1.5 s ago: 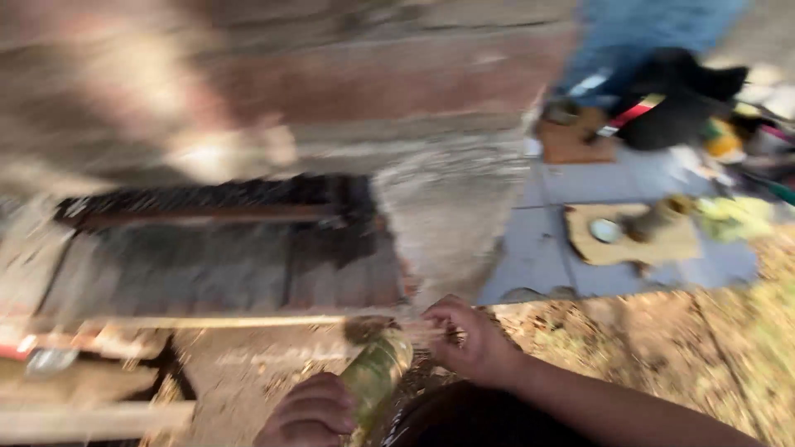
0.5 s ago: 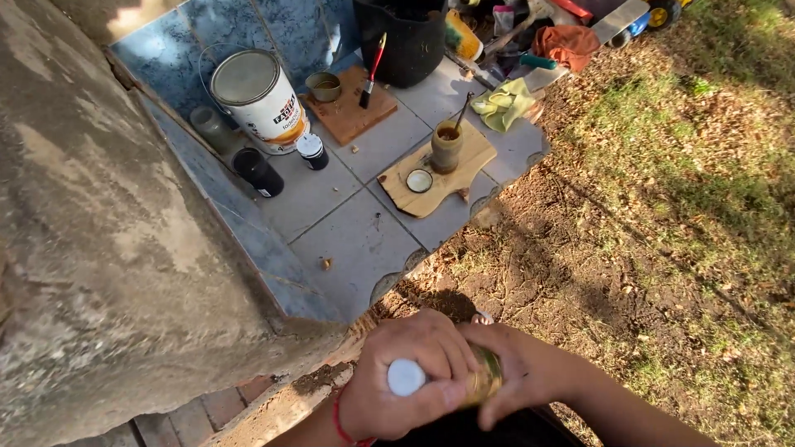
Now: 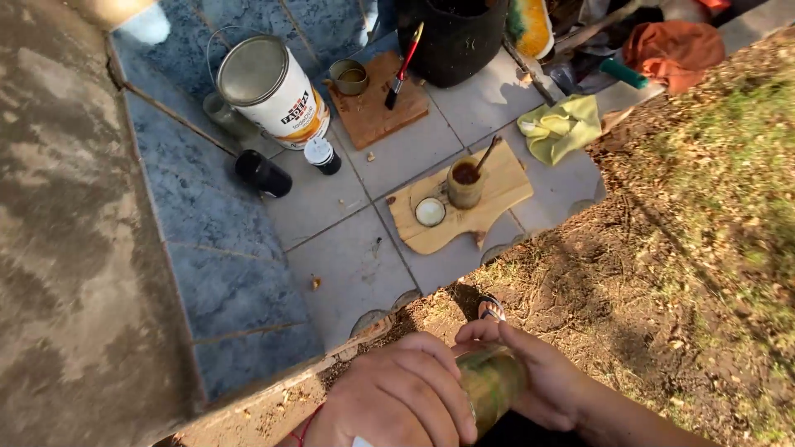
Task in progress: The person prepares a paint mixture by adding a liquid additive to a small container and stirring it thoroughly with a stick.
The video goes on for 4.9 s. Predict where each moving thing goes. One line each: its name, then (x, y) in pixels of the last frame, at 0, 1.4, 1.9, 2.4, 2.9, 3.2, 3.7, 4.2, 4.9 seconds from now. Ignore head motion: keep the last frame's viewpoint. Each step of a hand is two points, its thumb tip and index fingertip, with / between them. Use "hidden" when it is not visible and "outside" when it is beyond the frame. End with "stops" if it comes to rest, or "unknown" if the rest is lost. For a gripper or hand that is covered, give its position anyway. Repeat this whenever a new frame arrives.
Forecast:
clear plastic bottle of yellowish liquid: (478, 387) (562, 227) (523, 256) (510, 242) (496, 230) (470, 224) (422, 234) (348, 237) (344, 225)
white bottle cap: (363, 442) hidden hidden hidden hidden hidden hidden (229, 256) (239, 192)
right hand: (498, 323)/(462, 342) (572, 249)/(492, 233) (535, 246)/(494, 278) (482, 244)/(477, 270) (479, 233)/(474, 253) (454, 228)/(450, 251) (419, 295)/(379, 228) (445, 226)/(386, 208) (423, 272)/(387, 239)

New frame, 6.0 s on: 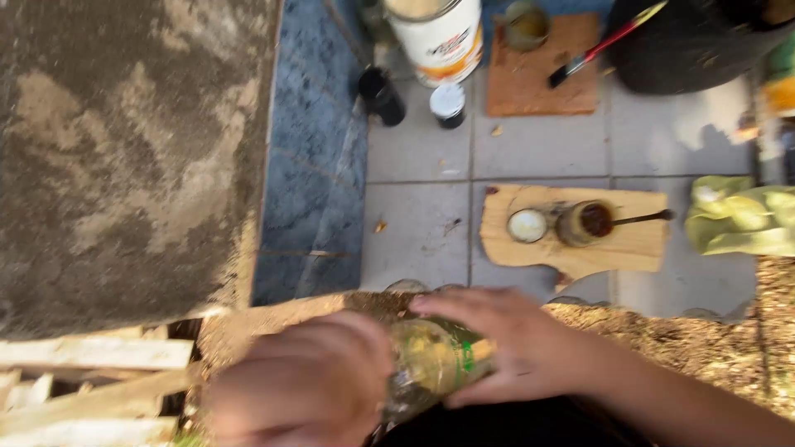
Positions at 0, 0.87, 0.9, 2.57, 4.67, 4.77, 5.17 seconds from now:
clear plastic bottle of yellowish liquid: (429, 360) (415, 226) (413, 224) hidden hidden hidden (421, 319)
left hand: (346, 421)/(369, 436) (413, 186)/(417, 209) (404, 178)/(409, 201) (344, 239)/(383, 241) unknown
right hand: (456, 394)/(430, 292) (401, 252)/(400, 229) (400, 246)/(398, 225) unknown

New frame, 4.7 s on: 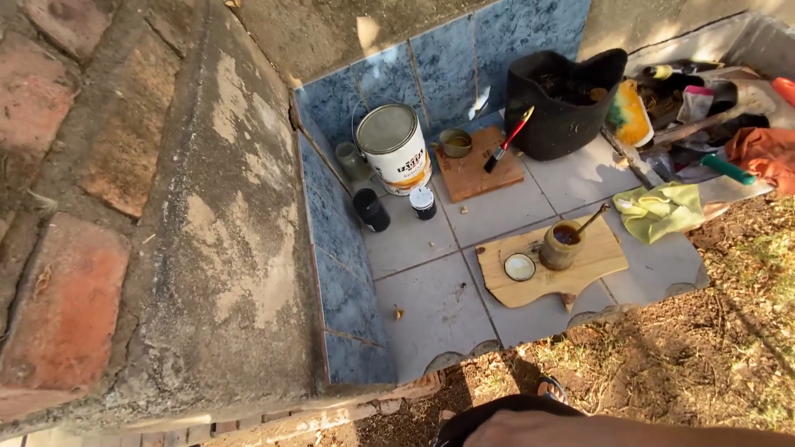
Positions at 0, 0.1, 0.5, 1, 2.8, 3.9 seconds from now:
clear plastic bottle of yellowish liquid: hidden hidden (488, 292) (579, 265) (701, 224) (622, 244)
white bottle cap: hidden hidden (442, 260) (535, 238) hidden (505, 308)

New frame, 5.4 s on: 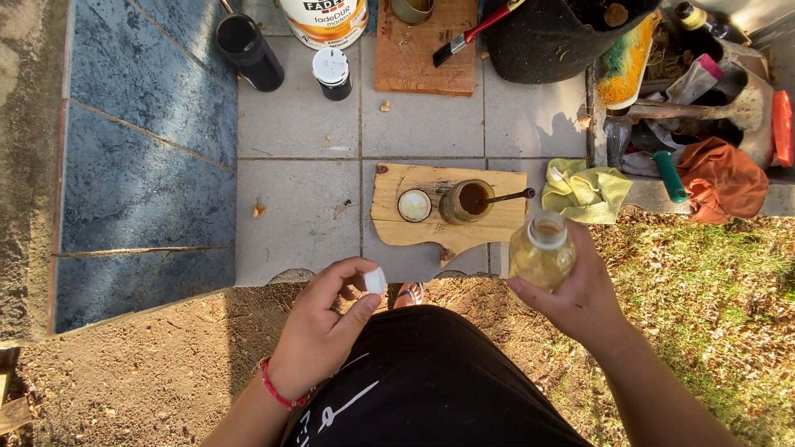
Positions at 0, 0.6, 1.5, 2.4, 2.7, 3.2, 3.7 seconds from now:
clear plastic bottle of yellowish liquid: (542, 253) (501, 300) (462, 288) (323, 302) (378, 337) (369, 334) (312, 401)
white bottle cap: (374, 282) (473, 310) (452, 274) (166, 349) outside outside outside
left hand: (375, 297)/(374, 270) (475, 330)/(484, 287) (413, 298)/(439, 288) (203, 299)/(203, 280) outside outside outside
right hand: (510, 286)/(539, 231) (486, 333)/(500, 267) (447, 317)/(465, 255) (417, 284)/(367, 235) (360, 263)/(375, 322) (361, 271)/(352, 288) (318, 301)/(311, 326)

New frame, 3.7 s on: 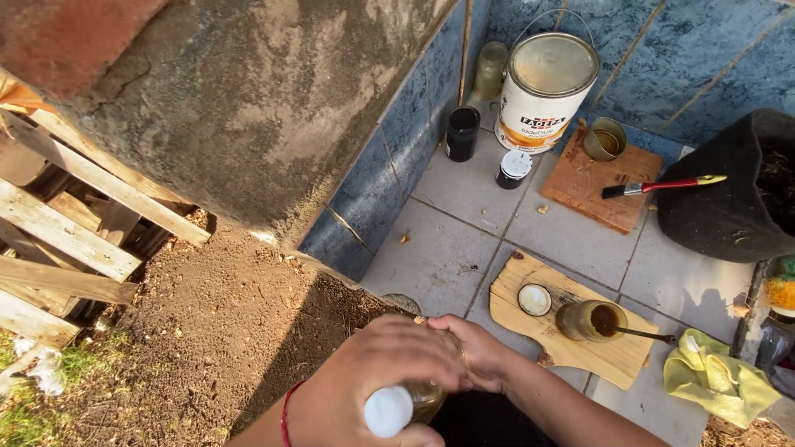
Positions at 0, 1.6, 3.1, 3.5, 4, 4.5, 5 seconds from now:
clear plastic bottle of yellowish liquid: (425, 395) (302, 119) hidden hidden hidden hidden hidden
white bottle cap: (388, 411) (301, 105) hidden hidden hidden hidden hidden
dark stirring stick: (643, 334) hidden (615, 314) (615, 304) (619, 307) (611, 315) (610, 313)
left hand: outside/(456, 395) (307, 133)/(302, 119) (327, 380)/(343, 368) (575, 341)/(569, 274) (587, 334)/(603, 287) (586, 335)/(599, 292) (582, 328)/(602, 294)

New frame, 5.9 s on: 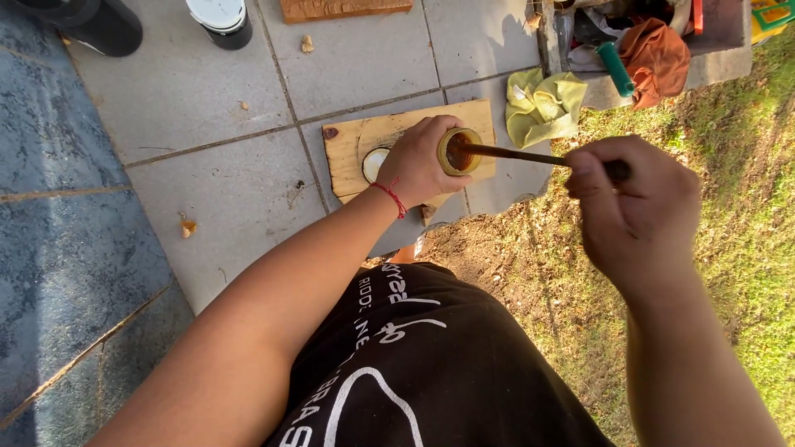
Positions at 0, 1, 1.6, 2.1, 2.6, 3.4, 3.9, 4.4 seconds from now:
dark stirring stick: (537, 158) (517, 155) (484, 162) (484, 159) (483, 137) (480, 143) (485, 165) (494, 176)
right hand: (576, 150)/(570, 165) (545, 140)/(540, 158) (495, 149)/(493, 158) (479, 149)/(479, 156) (481, 129)/(480, 137) (478, 135)/(477, 145) (499, 171)/(494, 173) (514, 199)/(511, 198)

